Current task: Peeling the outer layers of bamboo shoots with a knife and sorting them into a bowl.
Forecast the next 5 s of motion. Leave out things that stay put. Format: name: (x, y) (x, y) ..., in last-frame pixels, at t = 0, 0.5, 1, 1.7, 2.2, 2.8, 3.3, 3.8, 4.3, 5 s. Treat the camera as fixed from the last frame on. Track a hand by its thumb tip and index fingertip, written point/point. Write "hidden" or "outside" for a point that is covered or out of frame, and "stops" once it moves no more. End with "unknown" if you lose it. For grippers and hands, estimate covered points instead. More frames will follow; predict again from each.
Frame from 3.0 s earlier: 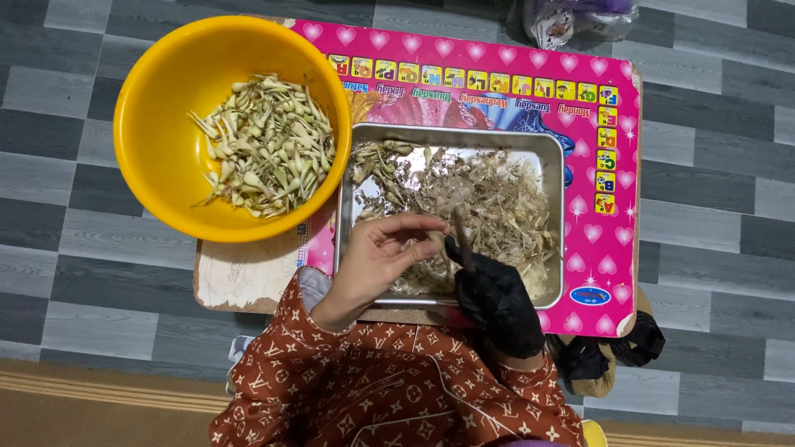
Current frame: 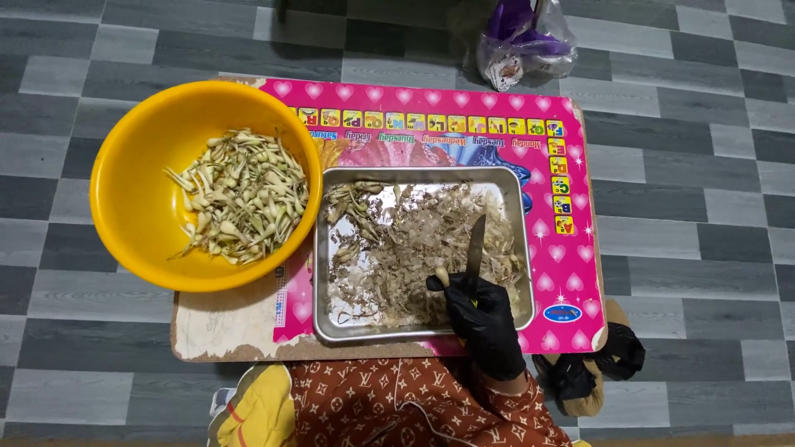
small knife: (473, 263) (491, 258) (491, 254) (460, 263) (434, 276) (425, 277) (425, 272) (420, 273) stops
small pale shoot: (442, 277) (459, 267) (459, 268) (438, 275) (410, 261) (407, 256) (408, 257) (404, 255) stops
right hand: (440, 280)/(429, 281) (459, 271)/(442, 271) (462, 275)/(442, 270) (437, 295)/(438, 307) (455, 272)/(421, 285) (439, 293)/(420, 292) (431, 299)/(421, 304) (435, 302)/(418, 293) (430, 305)/(417, 290) (433, 298)/(415, 287)

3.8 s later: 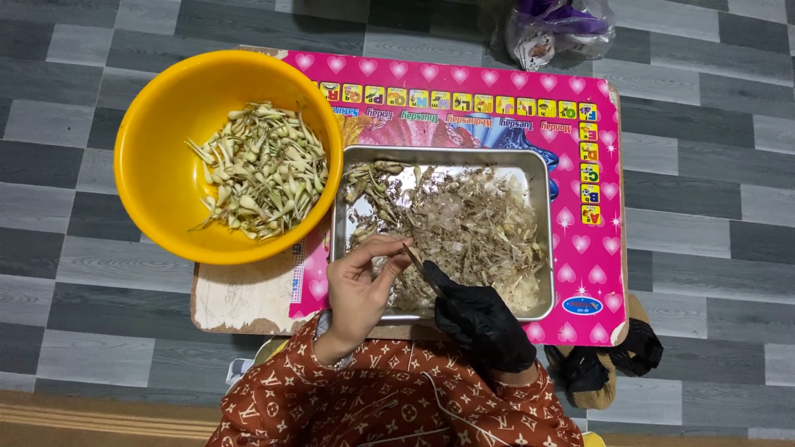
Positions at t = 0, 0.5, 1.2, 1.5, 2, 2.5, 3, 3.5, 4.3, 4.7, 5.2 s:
left hand: (409, 257)/(408, 245) (406, 257)/(408, 244) (405, 251)/(409, 233) (409, 252)/(415, 228) (412, 252)/(419, 226) (415, 256)/(421, 227) (416, 256)/(423, 227) (416, 257)/(420, 225) (412, 261)/(408, 232) (414, 261)/(413, 235) (419, 268)/(424, 235)
right hand: (440, 300)/(423, 292) (435, 304)/(422, 289) (439, 297)/(420, 286) (444, 296)/(427, 278) (442, 294)/(427, 287) (436, 298)/(425, 286) (437, 291)/(426, 289) (440, 288)/(425, 288) (444, 297)/(430, 255) (440, 295)/(423, 253) (443, 298)/(426, 265)

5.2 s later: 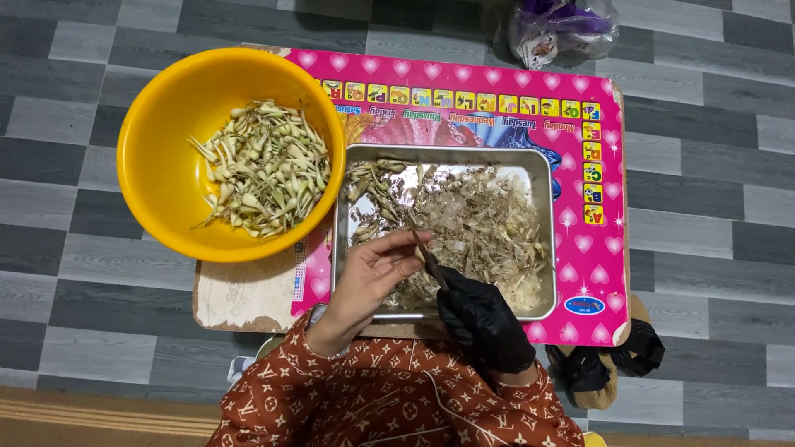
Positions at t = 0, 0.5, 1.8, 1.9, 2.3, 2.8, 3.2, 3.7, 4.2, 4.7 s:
right hand: (445, 297)/(428, 264) (444, 293)/(429, 272) (439, 299)/(429, 281) (441, 299)/(428, 281) (441, 295)/(433, 278) (442, 300)/(429, 260) (439, 297)/(426, 258) (444, 295)/(425, 255) (446, 290)/(431, 249) (442, 303)/(423, 279)

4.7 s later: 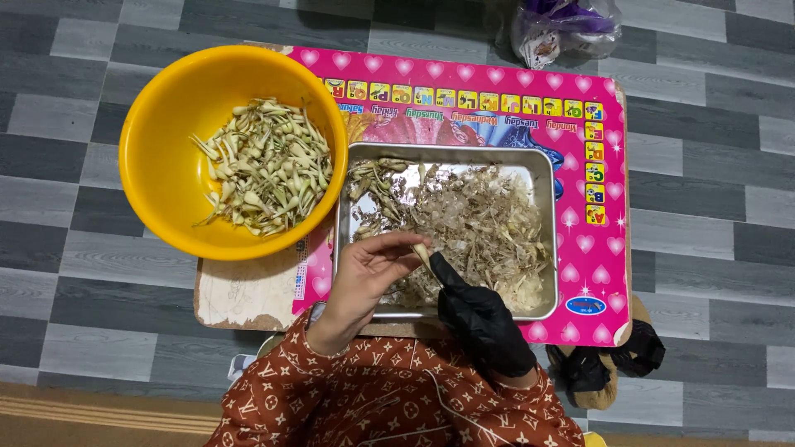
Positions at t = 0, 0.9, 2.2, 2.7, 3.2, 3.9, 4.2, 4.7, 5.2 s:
small pale shoot: (422, 253) (423, 251) (423, 254) (425, 256) (425, 265) (424, 271) (423, 267) stops
left hand: (421, 263)/(422, 235) (422, 268)/(423, 234) (427, 272)/(428, 232) (424, 270)/(427, 236) (421, 262)/(426, 240) (429, 280)/(431, 250) (428, 275)/(427, 245) (422, 263)/(426, 245) (422, 261)/(430, 235)
right hand: (445, 302)/(425, 278) (447, 300)/(432, 258) (444, 286)/(433, 264) (446, 289)/(437, 271) (449, 294)/(440, 281) (450, 300)/(443, 277) (449, 303)/(442, 281) (451, 298)/(442, 279) (449, 294)/(443, 271)

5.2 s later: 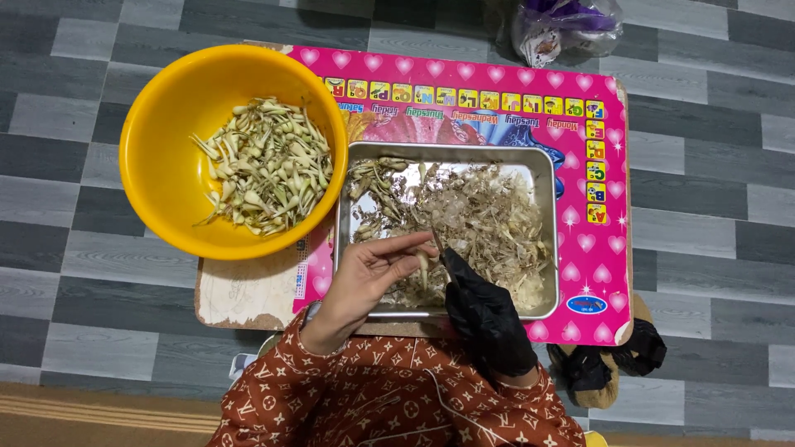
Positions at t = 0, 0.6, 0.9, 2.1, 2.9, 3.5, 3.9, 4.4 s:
small knife: (445, 261) (444, 261) (446, 260) (443, 267) (457, 261) (464, 255) stops
left hand: (422, 261)/(430, 234) (427, 279)/(434, 242) (431, 284)/(436, 247) (428, 283)/(436, 250) (428, 281)/(432, 249) (427, 273)/(436, 250) (425, 273)/(426, 256) (427, 274)/(431, 247)
right hand: (449, 294)/(443, 270) (449, 295)/(442, 276) (451, 294)/(446, 271) (461, 291)/(448, 269) (462, 289)/(451, 249) (468, 288)/(459, 244) stops

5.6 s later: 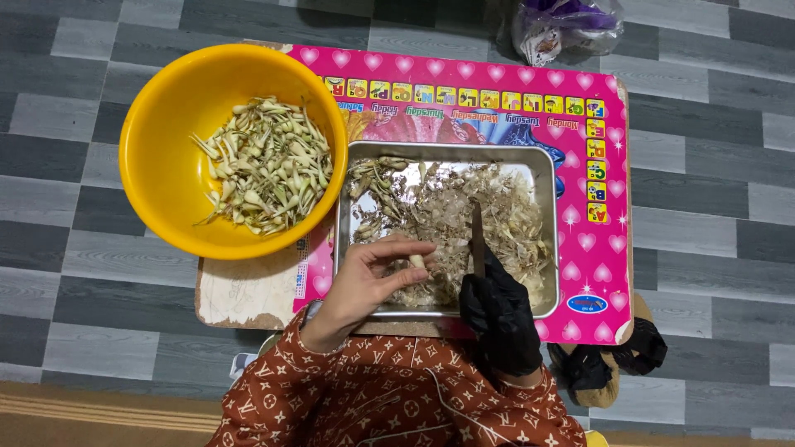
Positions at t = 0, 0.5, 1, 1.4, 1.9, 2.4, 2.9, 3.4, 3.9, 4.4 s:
small knife: (478, 248) (485, 246) (487, 245) (489, 242) (494, 240) (498, 237) (501, 233) (502, 232) stops
right hand: (478, 279)/(467, 244) (480, 275)/(473, 241) (486, 275)/(481, 242) (491, 274)/(482, 244) (491, 270)/(484, 243) (495, 263)/(487, 248) (502, 260)/(484, 259) (501, 250)/(492, 255) (500, 264)/(493, 242) (504, 259)/(500, 240)

